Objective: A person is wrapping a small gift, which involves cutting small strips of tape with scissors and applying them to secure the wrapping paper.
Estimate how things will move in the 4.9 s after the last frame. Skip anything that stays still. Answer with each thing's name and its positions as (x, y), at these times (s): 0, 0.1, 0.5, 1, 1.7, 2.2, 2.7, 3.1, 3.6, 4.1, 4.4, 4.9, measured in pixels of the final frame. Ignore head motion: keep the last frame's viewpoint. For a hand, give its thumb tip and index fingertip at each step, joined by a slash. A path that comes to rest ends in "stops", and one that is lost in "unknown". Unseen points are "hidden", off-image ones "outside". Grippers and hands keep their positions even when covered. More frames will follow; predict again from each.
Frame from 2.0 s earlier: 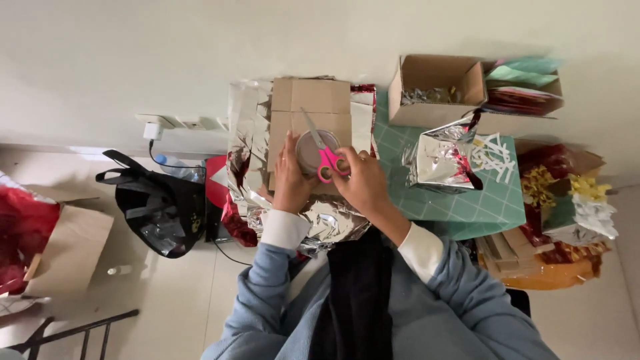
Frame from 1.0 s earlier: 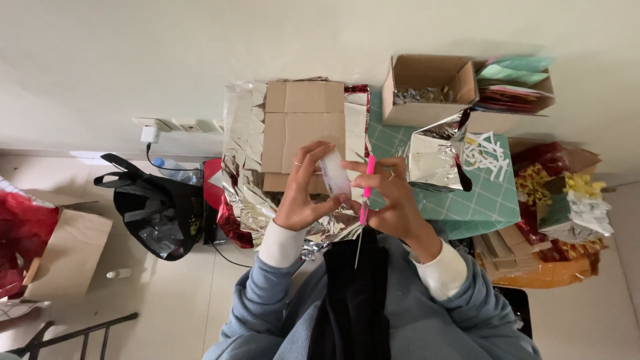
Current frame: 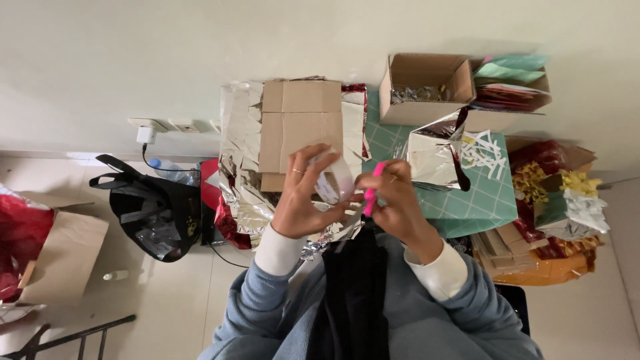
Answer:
pink-handled scissors: (368, 208) (381, 214) (387, 215) (401, 204) (404, 194) (407, 200) (406, 207) (418, 196) (433, 209) (433, 208) (439, 182) (406, 207)
roll of clear tape: (334, 179) (340, 177) (346, 178) (349, 180) (350, 179) (340, 174) (349, 178) (357, 189) (355, 211) (359, 237) (354, 239) (330, 232)
left hand: (348, 201)/(339, 154) (354, 202)/(346, 153) (358, 201)/(351, 151) (362, 205)/(358, 157) (358, 201)/(360, 157) (351, 194)/(340, 145) (360, 202)/(352, 151) (368, 210)/(361, 154) (368, 198)/(353, 187) (381, 226)/(384, 208) (374, 241)/(384, 191) (344, 239)/(358, 188)
right hand: (356, 196)/(359, 190) (362, 201)/(371, 195) (362, 195)/(377, 195) (372, 184)/(387, 186) (374, 180)/(392, 181) (364, 184)/(390, 184) (370, 181)/(390, 190) (372, 186)/(402, 182) (383, 175)/(413, 186) (378, 184)/(413, 190) (378, 183)/(415, 178) (395, 255)/(386, 211)

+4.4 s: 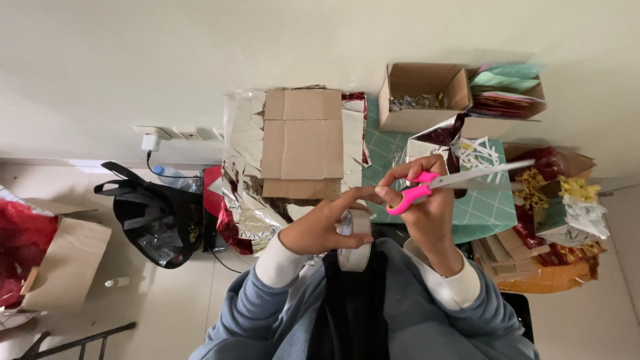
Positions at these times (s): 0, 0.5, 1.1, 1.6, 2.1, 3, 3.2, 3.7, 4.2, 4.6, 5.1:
pink-handled scissors: (434, 184) (403, 209) (370, 246) (369, 247) (375, 246) (331, 154) (324, 152) (319, 151) stops
roll of clear tape: (353, 241) (329, 234) (321, 247) (321, 250) (316, 240) (311, 148) stops
cut strip of clear tape: hidden hidden hidden hidden (349, 197) hidden hidden (326, 141) (440, 142) (546, 143) (521, 148)
left hand: (372, 243)/(382, 194) (342, 241)/(355, 190) (338, 252)/(364, 203) (337, 256)/(368, 210) (329, 246)/(354, 188) (305, 167)/(267, 123) (297, 168)/(259, 126) (321, 177)/(320, 138) (390, 193)/(395, 160) (415, 201)/(407, 160) (420, 186)/(424, 154)
right hand: (376, 185)/(411, 180) (392, 256)/(384, 214) (380, 290)/(372, 264) (377, 286)/(379, 271) (381, 285)/(382, 271) (327, 178)/(335, 168) (323, 173)/(338, 150) (322, 146)/(323, 134) (447, 165)/(449, 165) (499, 180)/(543, 143) (477, 182)/(520, 151)

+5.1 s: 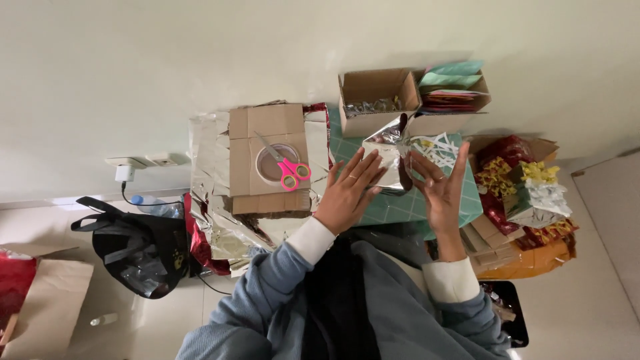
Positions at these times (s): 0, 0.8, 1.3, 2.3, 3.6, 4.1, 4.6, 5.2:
cut strip of clear tape: (467, 143) hidden hidden hidden (450, 106) (443, 96) hidden hidden
left hand: (380, 189)/(380, 158) (376, 191)/(388, 170) (380, 189)/(386, 174) (388, 189)/(372, 144) (387, 163)/(378, 136) (389, 162)/(381, 139) (390, 167)/(385, 146) (391, 173)/(391, 156)
right hand: (432, 179)/(468, 145) (429, 183)/(465, 150) (420, 180)/(442, 139) (395, 177)/(473, 129) (391, 157)/(457, 109) (402, 148)/(452, 97) (399, 172)/(432, 133) (385, 197)/(429, 144)

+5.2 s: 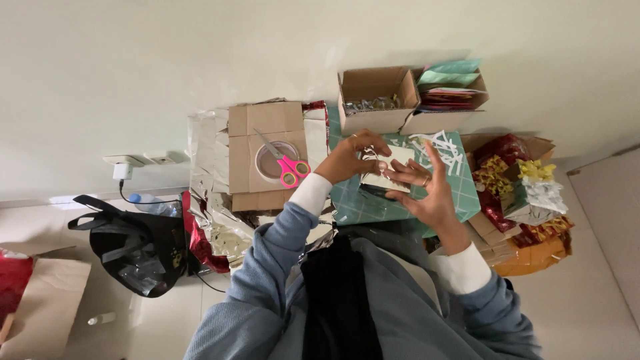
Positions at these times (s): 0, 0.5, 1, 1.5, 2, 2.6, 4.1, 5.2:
small gift box wrapped in silver foil: (388, 169) (395, 177) (399, 182) stops
cut strip of clear tape: hidden hidden hidden (429, 153) (420, 171) (416, 173) (411, 170) hidden
left hand: (389, 171)/(390, 154) (385, 171)/(384, 174) (395, 176)/(400, 168) (396, 179)/(403, 171) (395, 180)/(404, 168) (396, 181)/(405, 170) (395, 178)/(400, 170) (393, 185)/(407, 169)
right hand: (384, 195)/(427, 142) (428, 177)/(452, 131) (428, 181)/(442, 136) (434, 162)/(433, 147) (411, 183)/(420, 155) (409, 184)/(417, 157) (406, 172)/(415, 157) (407, 163)/(430, 138)

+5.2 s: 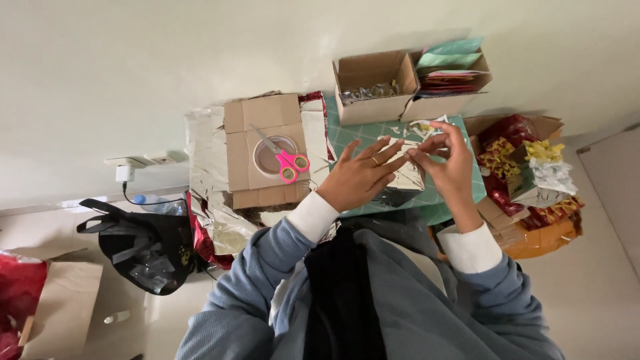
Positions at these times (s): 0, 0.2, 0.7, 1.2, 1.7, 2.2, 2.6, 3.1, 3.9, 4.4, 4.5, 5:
small gift box wrapped in silver foil: (400, 174) (399, 173) (400, 168) (402, 170) (403, 171) (406, 168) (393, 173) (364, 164) stops
left hand: (395, 175)/(409, 157) (394, 177)/(408, 161) (407, 179)/(416, 158) (414, 172)/(417, 148) (414, 176)/(422, 143) (417, 166)/(410, 120) (392, 168)/(362, 142) (364, 179)/(343, 144) (367, 183)/(345, 143) stops
right hand: (408, 151)/(431, 123) (409, 148)/(434, 123) (415, 135)/(420, 122) (413, 161)/(421, 133) (418, 162)/(433, 128) (437, 167)/(440, 136) (418, 168)/(401, 154) (370, 176)/(379, 165) (366, 170)/(384, 150) (373, 170)/(381, 152) (370, 176)/(381, 155) (377, 170)/(376, 163)

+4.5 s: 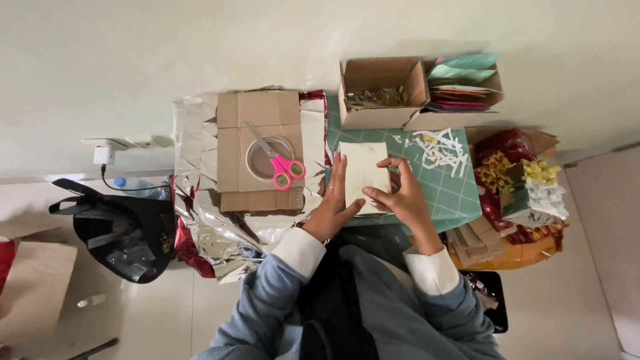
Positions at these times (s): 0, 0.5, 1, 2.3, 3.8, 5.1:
left hand: (364, 200)/(347, 154) (364, 201)/(344, 156) (361, 204)/(360, 158) stops
right hand: (368, 189)/(381, 167) (376, 185)/(377, 177) (367, 185)/(371, 184) (370, 189)/(373, 187) (378, 177)/(382, 177) (378, 175)/(381, 177)

